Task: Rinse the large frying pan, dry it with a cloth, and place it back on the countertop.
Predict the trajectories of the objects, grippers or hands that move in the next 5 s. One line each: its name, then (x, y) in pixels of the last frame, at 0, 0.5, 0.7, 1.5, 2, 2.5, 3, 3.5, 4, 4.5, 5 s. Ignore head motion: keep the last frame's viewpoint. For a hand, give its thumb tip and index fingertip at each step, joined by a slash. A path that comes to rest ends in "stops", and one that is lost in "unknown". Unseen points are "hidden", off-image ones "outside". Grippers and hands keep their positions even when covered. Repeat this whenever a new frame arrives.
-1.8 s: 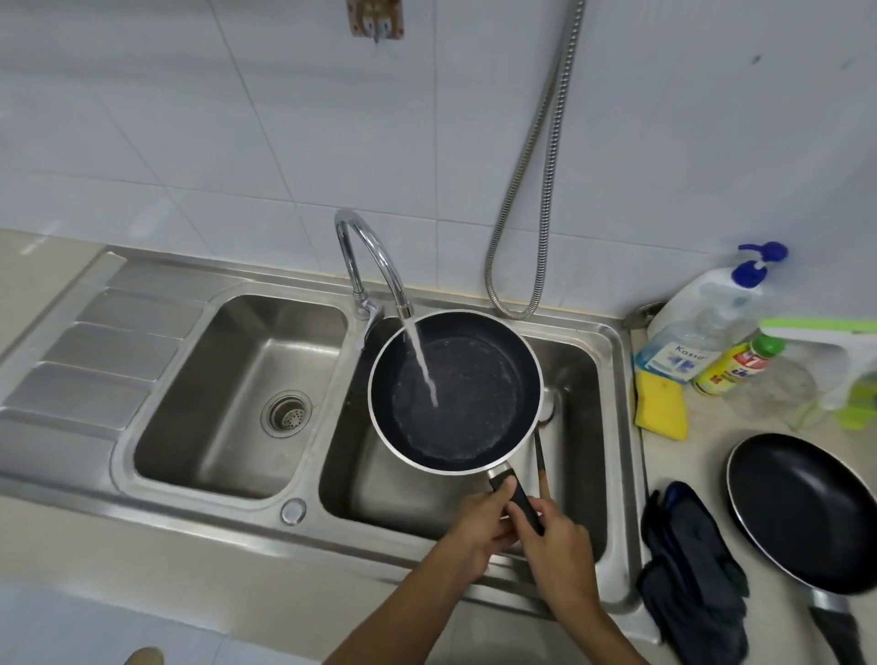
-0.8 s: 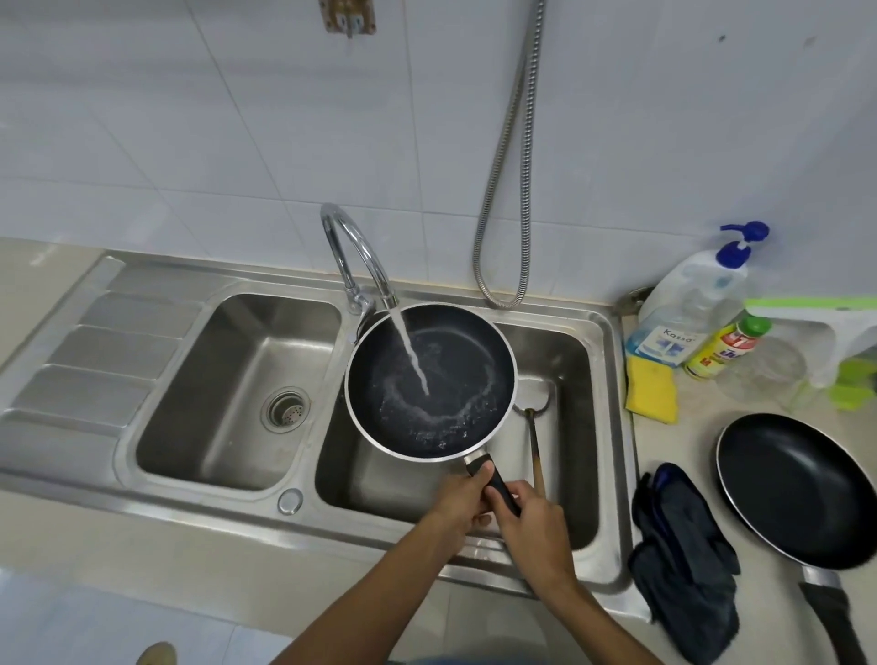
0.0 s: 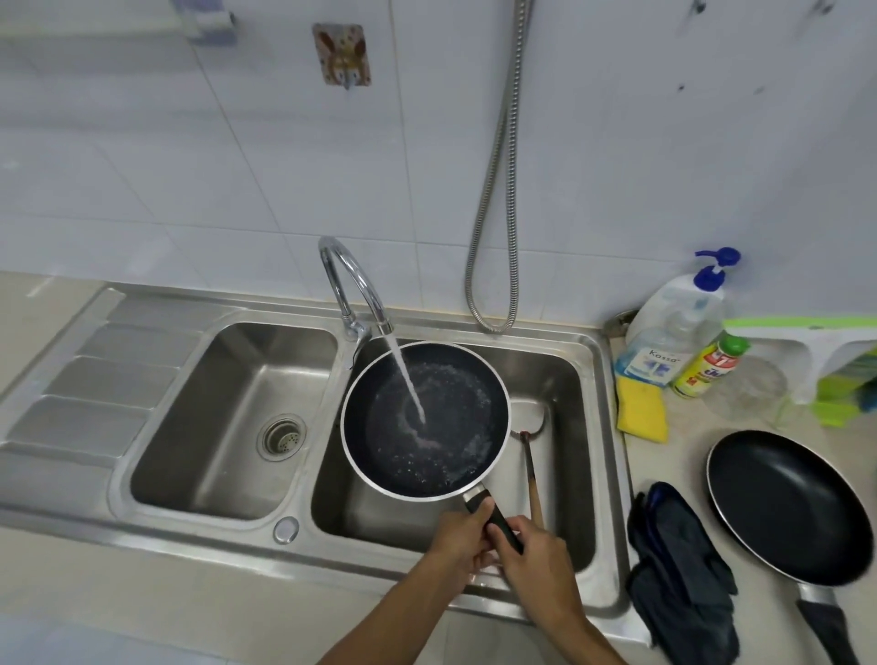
black frying pan with purple exterior: (426, 421) (432, 434) (447, 427) (468, 418) (467, 411) (490, 398) (488, 390) (472, 394) (448, 412) (423, 417) (447, 433)
dark gray cloth: (682, 573) (682, 573) (682, 573) (682, 573) (682, 573) (682, 573) (682, 573) (682, 573) (682, 573) (682, 573) (667, 556)
chrome faucet lever: (360, 337) (360, 337) (360, 337) (360, 337) (360, 337) (360, 337) (354, 325) stops
left hand: (493, 505)/(502, 522) (498, 517)/(506, 537) (508, 509)/(515, 527) (547, 507)/(553, 517) (548, 499)/(562, 513) (370, 426)/(379, 435) (338, 341)/(346, 337) (367, 362)/(375, 359) (484, 485)/(513, 529) (476, 513)/(476, 538) (481, 541)/(465, 579)
right hand: (491, 528)/(494, 537) (494, 549)/(503, 547) (506, 548)/(511, 535) (539, 540)/(537, 506) (543, 533)/(555, 498) (548, 515)/(558, 519) (547, 505)/(558, 506) (534, 506)/(543, 504) (501, 521)/(491, 531) (560, 517)/(561, 504) (676, 591)/(672, 549)

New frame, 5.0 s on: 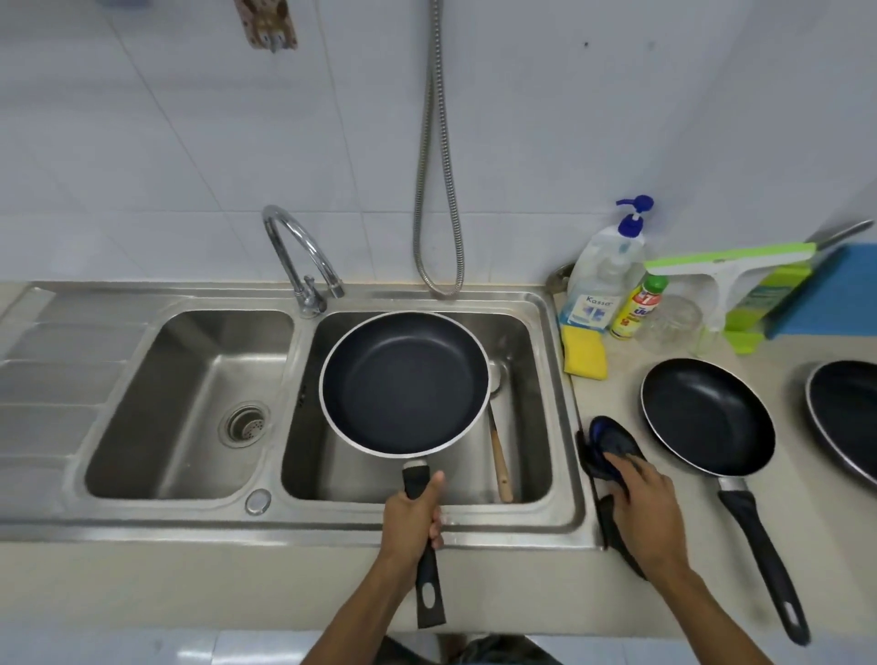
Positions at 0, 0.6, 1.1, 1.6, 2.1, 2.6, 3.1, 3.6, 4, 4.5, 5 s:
black frying pan with purple exterior: (406, 384) (388, 371) (347, 372) (379, 368) (407, 371) (389, 387) (438, 365) (389, 360) (403, 354) (423, 346) (416, 344)
dark gray cloth: (612, 473) (369, 423) (397, 403) (417, 336) (336, 403) (441, 388) (351, 368) (436, 355) (470, 357) (459, 293) (403, 271)
left hand: (445, 477)/(434, 511) (402, 494)/(380, 511) (368, 502)/(349, 522) (379, 495)/(363, 506) (394, 502)/(380, 513) (389, 509)/(371, 520) (412, 500)/(388, 504) (398, 483)/(366, 505) unknown
right hand: (620, 498)/(615, 464) (343, 423)/(327, 402) (394, 405)/(383, 380) (423, 346)/(407, 319) (313, 403)/(327, 363) (463, 405)/(444, 390) (357, 366)/(346, 346) (433, 347)/(416, 324) (474, 356)/(477, 322) (461, 265)/(460, 254) (416, 259)/(409, 238)

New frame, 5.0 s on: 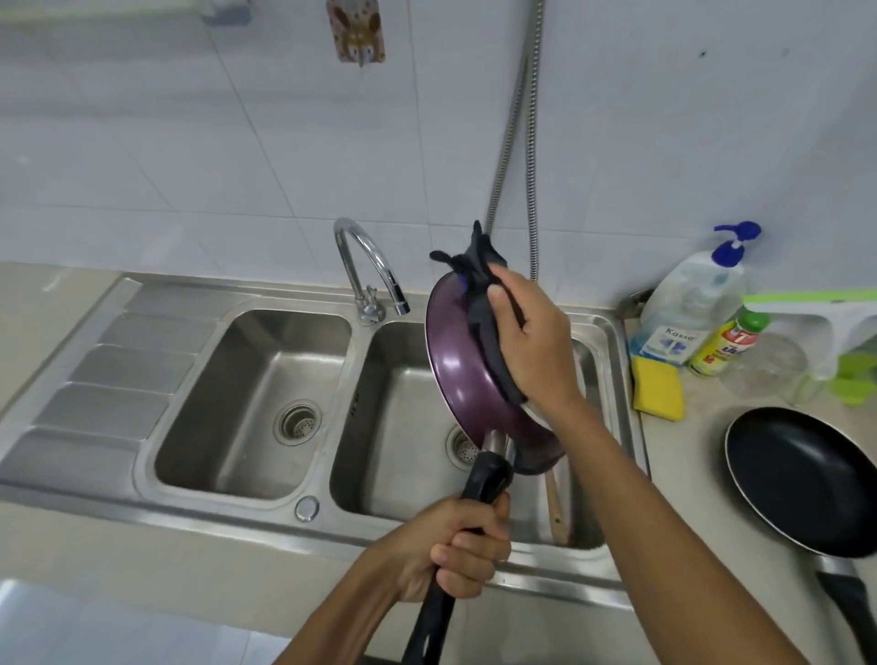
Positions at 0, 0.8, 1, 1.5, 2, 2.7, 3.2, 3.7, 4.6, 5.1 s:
black frying pan with purple exterior: (486, 377) (491, 361) (476, 366) (498, 370) (469, 385) (447, 375) (522, 404) (798, 413) outside outside
dark gray cloth: (482, 302) (507, 283) (542, 361) (645, 472) (695, 528) (695, 543) stops
left hand: (512, 543)/(472, 512) (503, 545)/(467, 515) (486, 556)/(454, 531) (490, 508)/(467, 511) (472, 515)/(450, 519) (487, 500)/(496, 541) (577, 620)/(584, 614) outside outside outside
right hand: (495, 288)/(488, 264) (522, 265)/(517, 247) (556, 348)/(553, 330) (674, 438)/(657, 410) (692, 548)/(685, 525) (515, 553)/(502, 522) outside/(595, 642) outside outside outside

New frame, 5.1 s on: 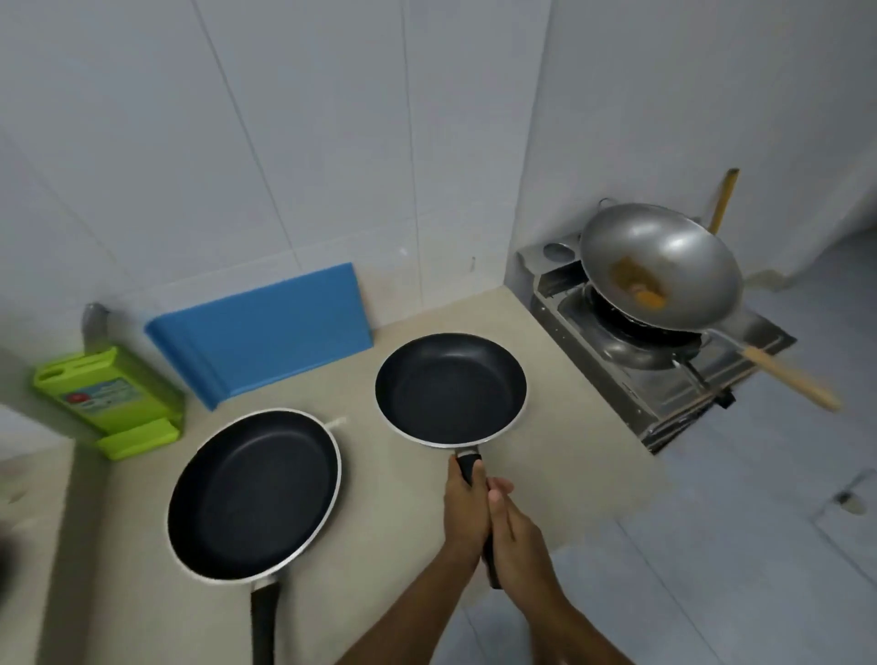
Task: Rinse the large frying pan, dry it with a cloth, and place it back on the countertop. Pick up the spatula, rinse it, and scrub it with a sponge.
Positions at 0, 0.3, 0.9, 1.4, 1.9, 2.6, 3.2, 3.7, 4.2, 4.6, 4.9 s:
left hand: (478, 461)/(486, 463) (518, 435)/(519, 438) (512, 435)/(497, 428) (514, 451)/(485, 440) (516, 447)/(490, 447) (530, 450)/(506, 454) (457, 514)/(417, 492) outside outside outside outside
right hand: (495, 492)/(473, 493) (542, 458)/(521, 457) (536, 447)/(521, 442) (525, 477)/(515, 463) (524, 486)/(515, 462) (529, 482)/(517, 481) (477, 523)/(474, 490) outside outside outside outside

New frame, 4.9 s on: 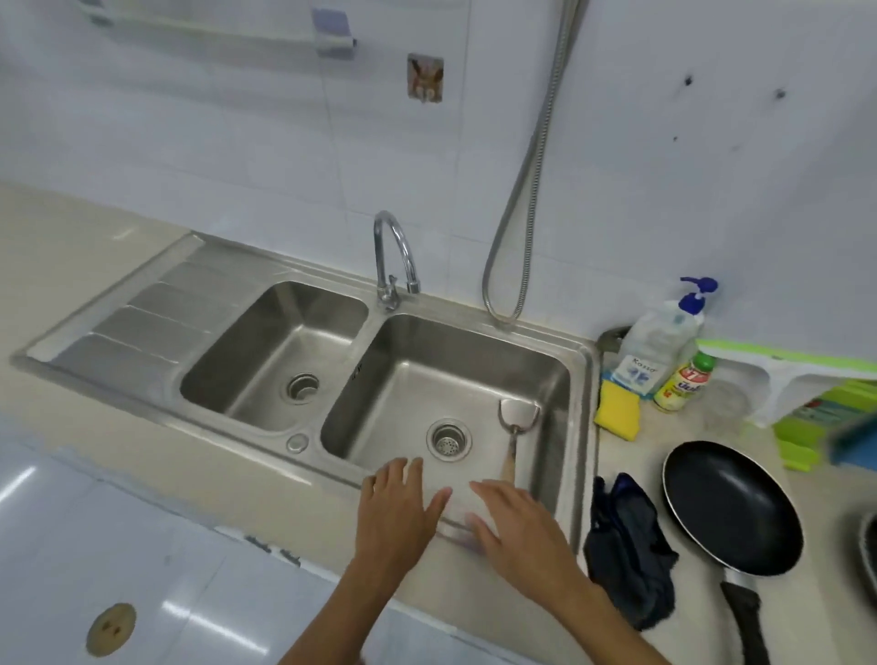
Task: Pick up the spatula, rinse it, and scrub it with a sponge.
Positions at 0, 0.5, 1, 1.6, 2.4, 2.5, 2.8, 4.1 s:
metal spatula with wooden handle: (513, 446) (513, 446) (511, 444) (468, 410) (412, 377) (410, 378) (409, 378) (426, 381)
left hand: (445, 491)/(415, 481) (439, 455)/(419, 426) (410, 475)/(386, 484) (414, 381)/(406, 357) (398, 311)/(394, 281) (396, 315)/(392, 287) (393, 315)/(391, 287) (433, 398)/(434, 412)
right hand: (473, 515)/(471, 482) (493, 465)/(514, 440) (502, 474)/(512, 455) (463, 447)/(469, 423) (408, 416)/(412, 391) (408, 414)/(412, 389) (406, 412)/(413, 387) (416, 408)/(421, 402)

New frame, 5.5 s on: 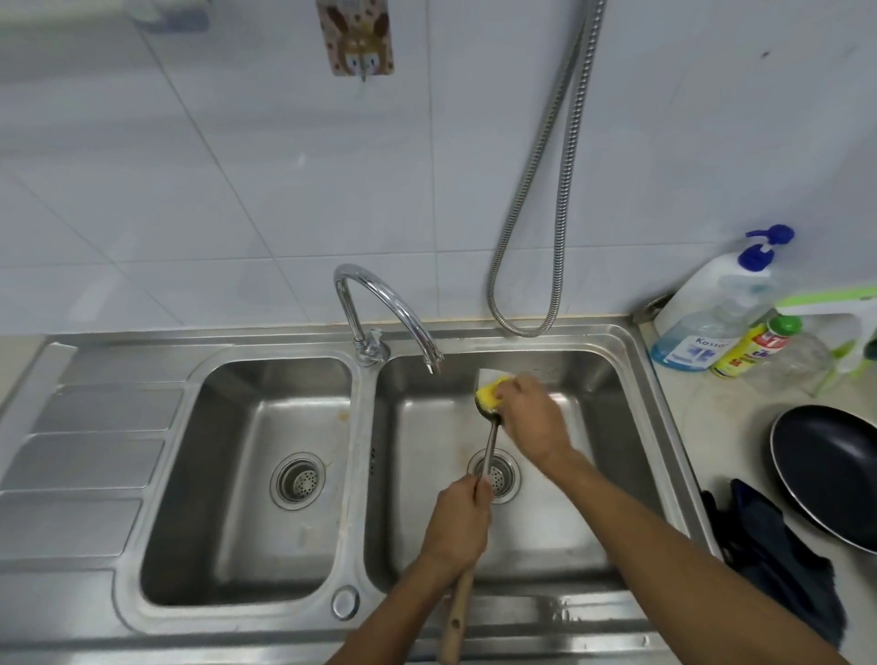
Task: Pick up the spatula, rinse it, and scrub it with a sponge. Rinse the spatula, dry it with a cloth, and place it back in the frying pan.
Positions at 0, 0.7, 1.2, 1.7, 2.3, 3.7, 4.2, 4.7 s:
metal spatula with wooden handle: (485, 473) (471, 473) (443, 465) (471, 479) (486, 427) (469, 482) (473, 472) (490, 463)
yellow sponge: (492, 394) (505, 377) (476, 411) (509, 380) (439, 451) (505, 417) (688, 402) (699, 395)
left hand: (486, 472)/(493, 501) (472, 474)/(471, 502) (453, 471)/(445, 466) (471, 510)/(468, 505) (474, 489)/(458, 454) (467, 516)/(455, 517) (483, 489)/(482, 492) (507, 468)/(514, 482)
right hand: (508, 414)/(505, 403) (518, 398)/(512, 389) (476, 417)/(477, 404) (526, 388)/(521, 379) (458, 463)/(446, 454) (506, 421)/(503, 413) (699, 409)/(696, 399) (598, 420)/(613, 408)

